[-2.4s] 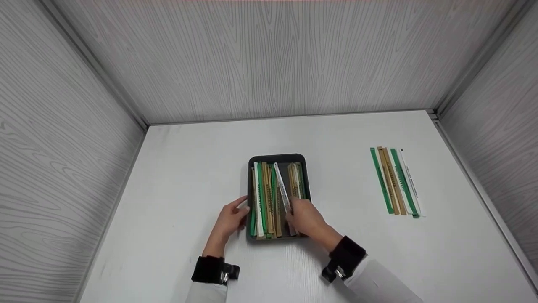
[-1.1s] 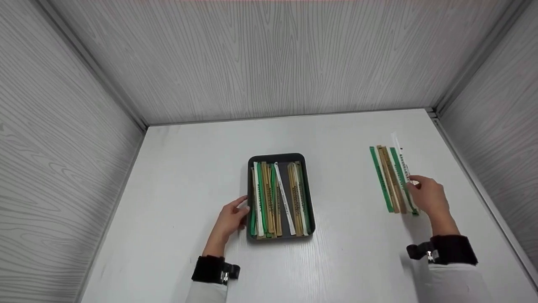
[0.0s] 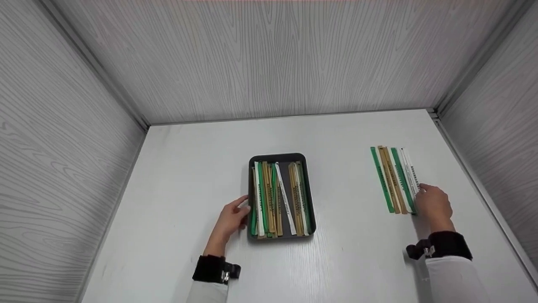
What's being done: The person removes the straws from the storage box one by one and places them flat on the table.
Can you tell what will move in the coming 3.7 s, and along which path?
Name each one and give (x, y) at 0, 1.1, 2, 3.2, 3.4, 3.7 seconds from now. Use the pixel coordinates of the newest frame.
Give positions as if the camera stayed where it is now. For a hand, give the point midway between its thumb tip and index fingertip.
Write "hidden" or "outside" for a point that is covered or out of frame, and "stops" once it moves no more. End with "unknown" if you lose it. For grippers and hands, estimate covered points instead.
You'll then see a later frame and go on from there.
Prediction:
white wrapped straw: (286, 199) (286, 199) (289, 196) (310, 176) (333, 172) hidden
right hand: (417, 183) (292, 197) (288, 208) (313, 189) (334, 185) unknown

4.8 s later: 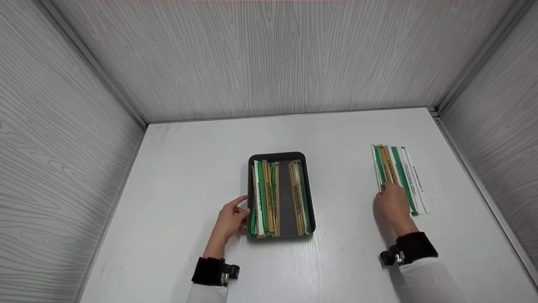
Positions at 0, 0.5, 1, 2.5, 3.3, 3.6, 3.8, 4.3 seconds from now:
brown paper-wrapped straw: (278, 199) (278, 199) (278, 199) (281, 198) (320, 172) (357, 164) (376, 163) (388, 174)
right hand: (377, 187) (375, 183) (323, 184) (276, 213) (320, 182) (354, 174) (373, 173) (387, 181)

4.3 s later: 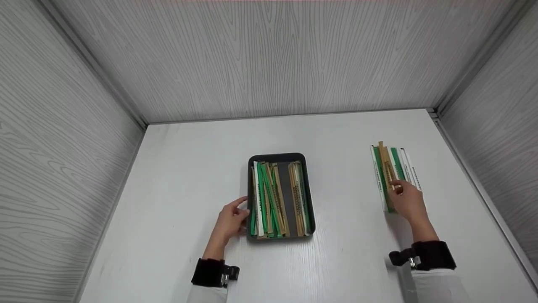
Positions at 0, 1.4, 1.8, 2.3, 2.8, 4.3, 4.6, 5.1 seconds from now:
brown paper-wrapped straw: (282, 199) (282, 199) (282, 199) (282, 198) (285, 196) (372, 173) (373, 177) (373, 179)
right hand: (387, 182) (326, 187) (287, 203) (280, 208) (283, 208) (371, 179) (373, 182) (375, 184)

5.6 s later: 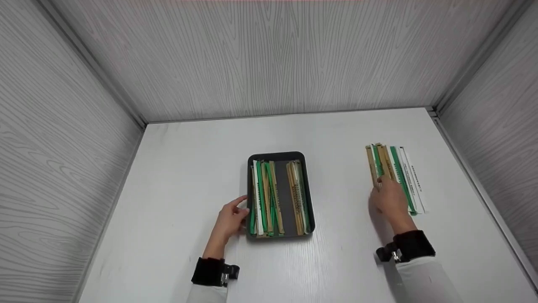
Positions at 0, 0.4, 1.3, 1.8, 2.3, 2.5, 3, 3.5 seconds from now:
right hand: (373, 181) (328, 183) (277, 212) (277, 215) stops

